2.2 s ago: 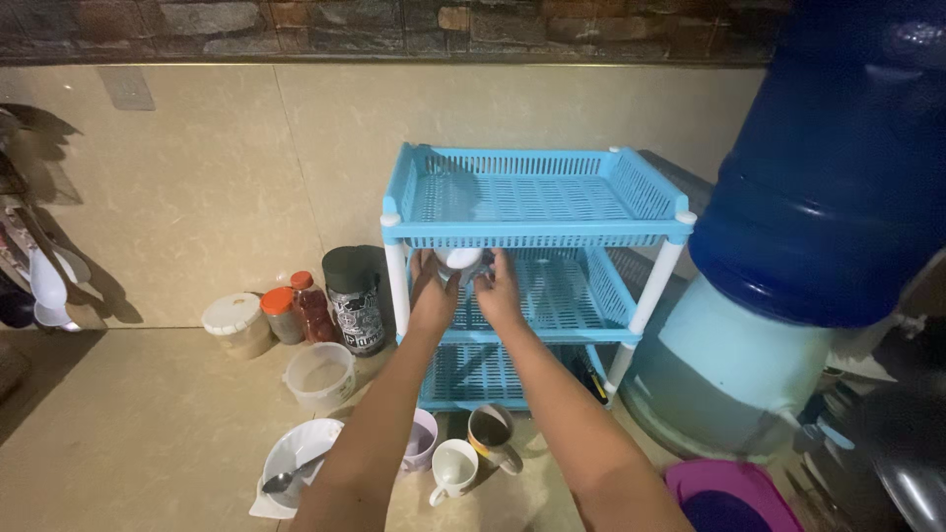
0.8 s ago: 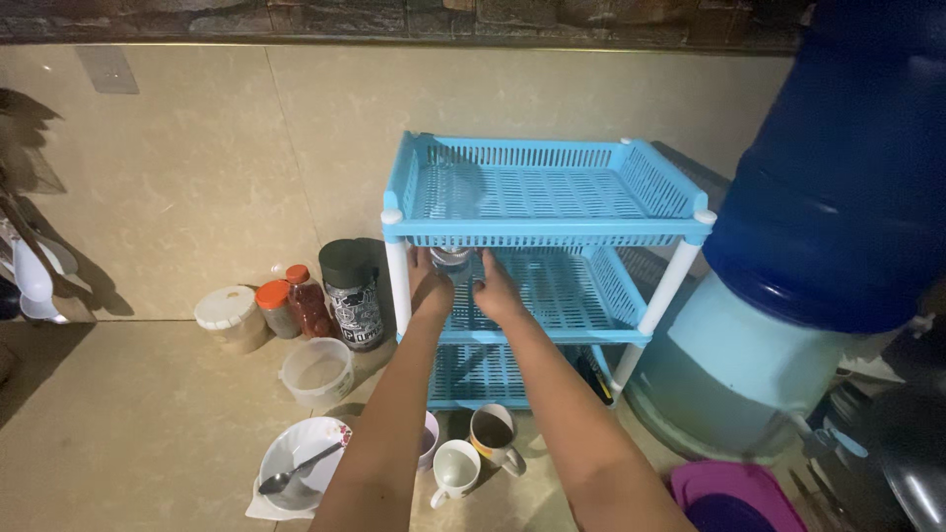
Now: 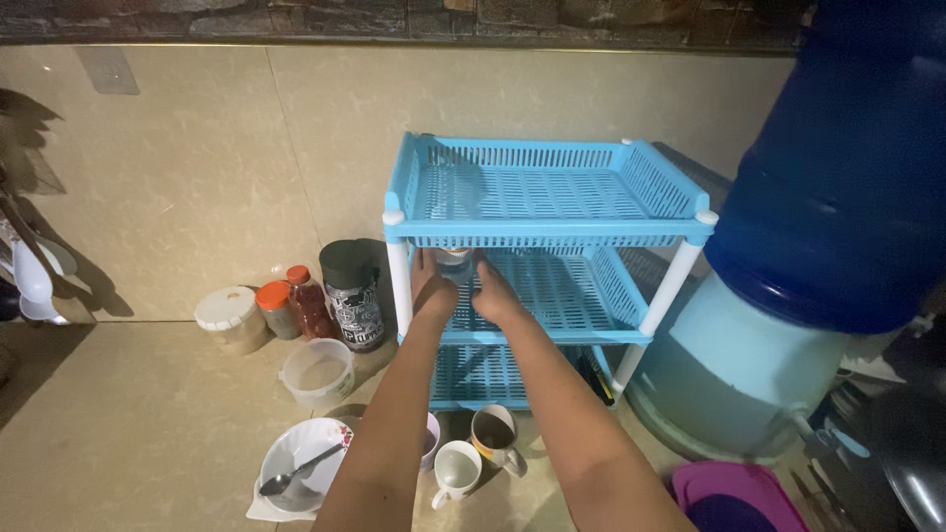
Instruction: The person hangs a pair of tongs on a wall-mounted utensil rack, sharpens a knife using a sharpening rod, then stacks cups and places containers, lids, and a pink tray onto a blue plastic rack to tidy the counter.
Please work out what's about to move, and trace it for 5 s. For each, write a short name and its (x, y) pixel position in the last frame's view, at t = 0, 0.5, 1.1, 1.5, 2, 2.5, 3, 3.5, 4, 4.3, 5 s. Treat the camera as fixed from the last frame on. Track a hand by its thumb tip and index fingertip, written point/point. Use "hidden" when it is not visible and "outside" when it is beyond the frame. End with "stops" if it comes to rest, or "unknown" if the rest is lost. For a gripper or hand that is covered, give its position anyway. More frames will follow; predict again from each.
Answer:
round dark blue lid: (729, 516) (729, 516) (729, 516) (729, 516) (729, 516) (729, 516) (729, 516) (729, 516) (729, 516) (729, 516) outside
left hand: (441, 277)/(431, 231) (442, 279)/(430, 232) (444, 269)/(445, 236) (455, 312)/(464, 281) (389, 418)/(370, 388) (407, 461)/(411, 440) (477, 479)/(488, 460) (540, 522)/(555, 509) (570, 529)/(579, 487) outside/(622, 455) outside/(733, 489)
right hand: (478, 291)/(479, 245) (474, 291)/(470, 242) (474, 272)/(474, 238) (503, 289)/(493, 269) (520, 393)/(518, 377) (533, 441)/(533, 424) (604, 494)/(602, 475) outside outside outside/(736, 527) outside

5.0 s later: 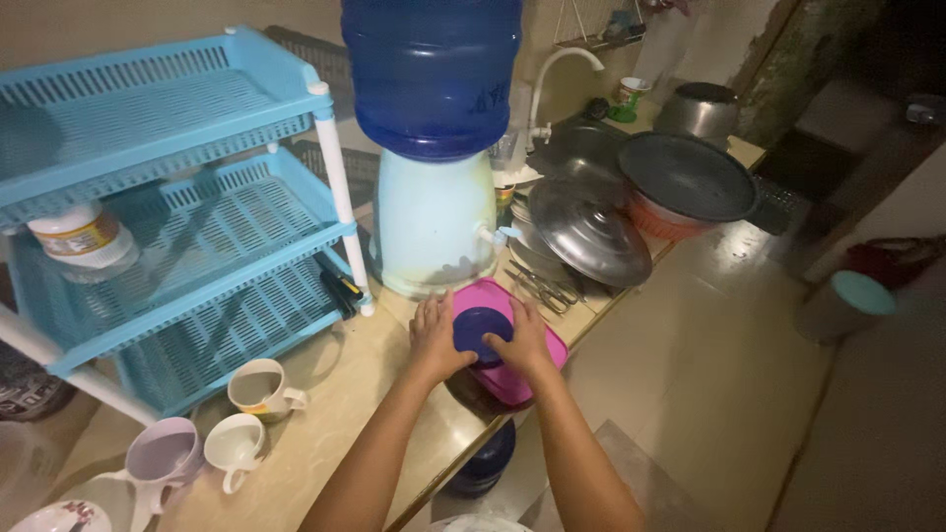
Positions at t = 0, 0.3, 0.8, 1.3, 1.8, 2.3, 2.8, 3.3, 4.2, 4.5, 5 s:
round dark blue lid: (482, 335) (484, 338) (481, 340) (481, 330) (464, 302) (420, 293) (356, 293) (291, 293) (209, 229) (178, 181) (131, 116)
left hand: (474, 359)/(445, 289) (482, 365)/(452, 294) (483, 371)/(454, 304) (484, 362)/(455, 298) (467, 339)/(428, 270) (429, 338)/(371, 268) (370, 342)/(287, 284) (300, 352)/(196, 297) (220, 294)/(64, 225) (199, 248)/(17, 157) (155, 181)/outside
right hand: (486, 340)/(514, 298) (491, 340)/(521, 297) (488, 342)/(515, 302) (488, 333)/(511, 298) (474, 306)/(495, 267) (431, 301)/(451, 257) (366, 306)/(383, 253) (299, 309)/(312, 250) (229, 260)/(236, 189) (212, 215)/(213, 135) (176, 155)/(168, 57)

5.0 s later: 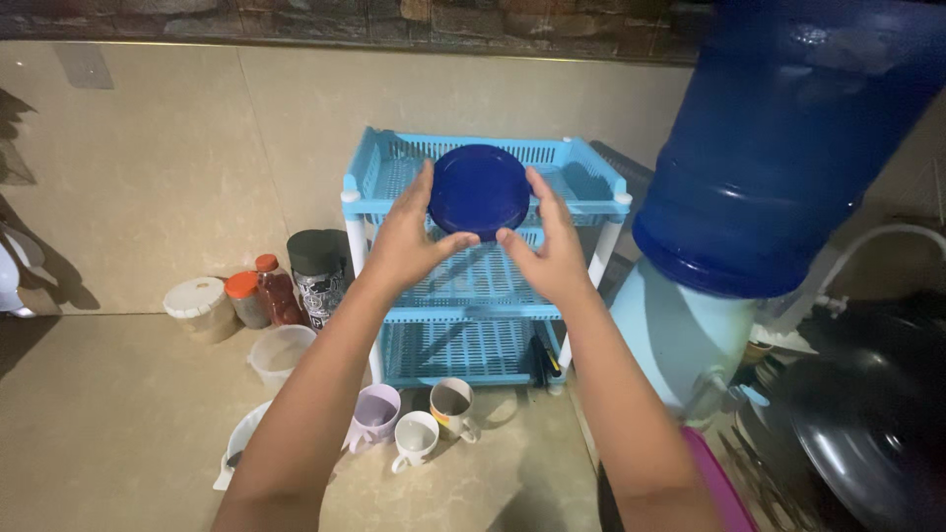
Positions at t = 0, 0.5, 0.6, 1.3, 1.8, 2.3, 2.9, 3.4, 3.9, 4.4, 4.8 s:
round dark blue lid: (477, 192) (473, 161) (472, 160) (472, 169) (473, 177) (474, 183) (477, 189) stops
left hand: (478, 246)/(423, 159) (472, 206)/(422, 133) (471, 203)/(422, 130) (468, 197)/(433, 154) (468, 203)/(444, 162) (465, 209)/(437, 180) (467, 200)/(440, 182) (463, 194)/(440, 162) (448, 166)/(441, 131) (453, 251)/(438, 203) (435, 322)/(425, 286)
right hand: (501, 234)/(533, 170) (496, 192)/(522, 133) (496, 189)/(521, 131) (489, 185)/(501, 136) (492, 193)/(501, 150) (496, 197)/(500, 156) (507, 185)/(511, 160) (509, 181)/(516, 159) (527, 145)/(526, 129) (528, 220)/(533, 197) (523, 308)/(523, 291)

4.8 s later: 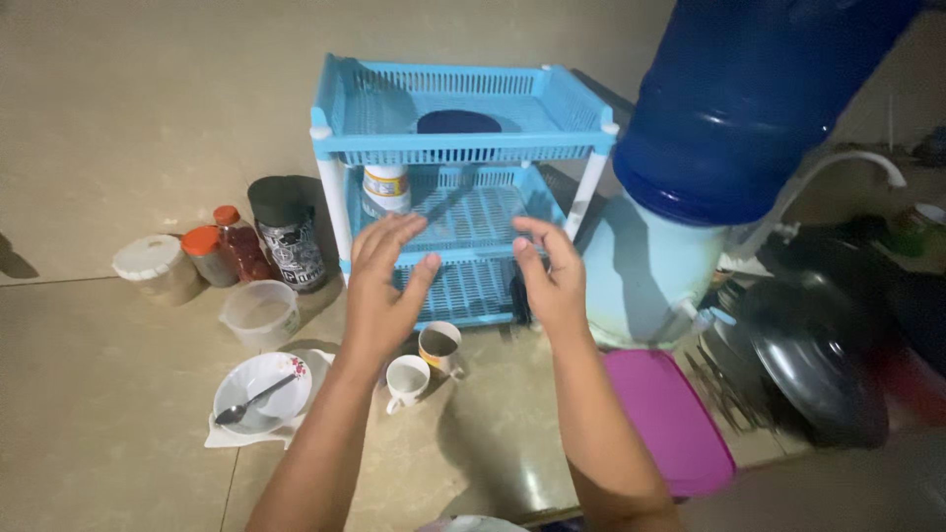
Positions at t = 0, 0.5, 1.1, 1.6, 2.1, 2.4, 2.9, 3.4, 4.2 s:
pink rectangular tray lid: (667, 420) (667, 420) (667, 420) (724, 433) (739, 427) (743, 424) (770, 393) (828, 392) (582, 282)
left hand: (434, 261)/(420, 225) (485, 347)/(485, 320) (576, 403)/(573, 367) (621, 392)/(615, 372) (625, 387)/(612, 370) (618, 377)/(595, 359) (584, 371)/(567, 358) (545, 334)/(519, 294) (420, 290)/(391, 252)
right hand: (519, 243)/(518, 226) (531, 334)/(532, 316) (663, 425)/(677, 407) (711, 443)/(724, 432) (715, 453)/(711, 441) (725, 450)/(712, 431) (741, 382)/(730, 369) (716, 336)/(707, 319) (617, 271)/(637, 223)

